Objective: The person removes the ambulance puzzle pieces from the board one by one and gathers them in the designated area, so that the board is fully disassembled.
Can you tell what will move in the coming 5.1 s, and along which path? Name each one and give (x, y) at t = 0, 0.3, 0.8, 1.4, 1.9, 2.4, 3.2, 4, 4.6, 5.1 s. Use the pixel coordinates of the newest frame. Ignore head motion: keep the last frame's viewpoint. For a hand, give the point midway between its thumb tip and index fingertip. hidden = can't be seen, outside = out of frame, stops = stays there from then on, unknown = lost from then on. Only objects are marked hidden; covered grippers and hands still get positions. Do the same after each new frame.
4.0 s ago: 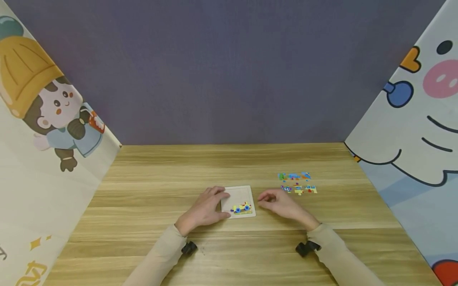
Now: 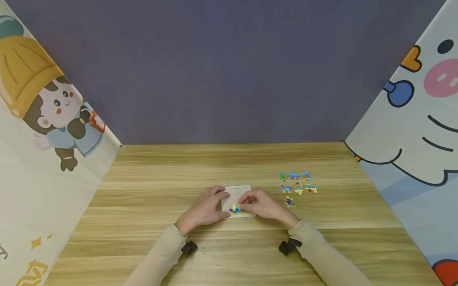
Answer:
ambulance puzzle edge piece with blue wheel and stripe: (235, 209) (235, 209) (239, 208) (246, 207) (253, 206) (261, 205) (275, 202) (295, 199) (305, 199) (303, 203)
right hand: (241, 208) (241, 207) (245, 206) (252, 205) (259, 204) (266, 202) (281, 198) (301, 194) (310, 195) (308, 199)

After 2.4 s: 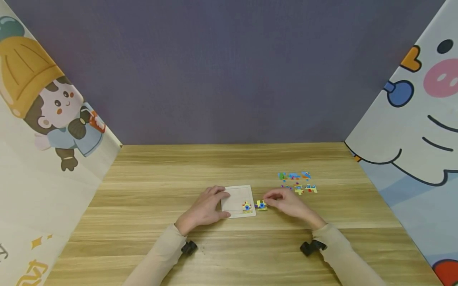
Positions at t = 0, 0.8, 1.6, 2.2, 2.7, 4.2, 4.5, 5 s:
ambulance puzzle edge piece with blue wheel and stripe: (261, 205) (275, 202) (295, 199) (304, 199) (302, 203) stops
right hand: (266, 202) (281, 198) (300, 194) (310, 195) (308, 199) (306, 196) (303, 197) (296, 198)

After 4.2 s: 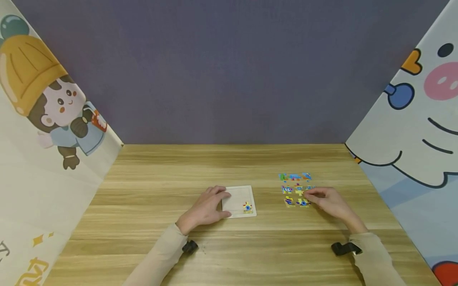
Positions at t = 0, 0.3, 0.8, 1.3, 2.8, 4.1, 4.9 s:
right hand: (307, 197) (303, 198) (297, 199) (291, 198) (265, 201) (250, 208) (249, 210)

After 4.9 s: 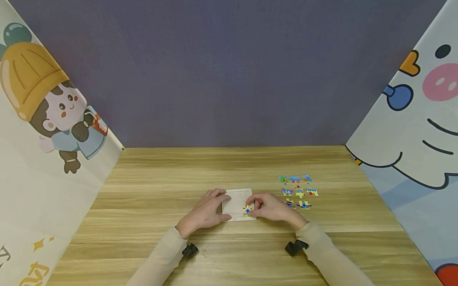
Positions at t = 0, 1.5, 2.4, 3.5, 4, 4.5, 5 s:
yellow ambulance puzzle corner piece with blue wheel: (248, 211) (247, 211) (260, 208) (286, 199) (303, 198) (317, 201) (316, 203)
right hand: (249, 212) (252, 209) (264, 205) (292, 197) (309, 195) (323, 198) (323, 199)

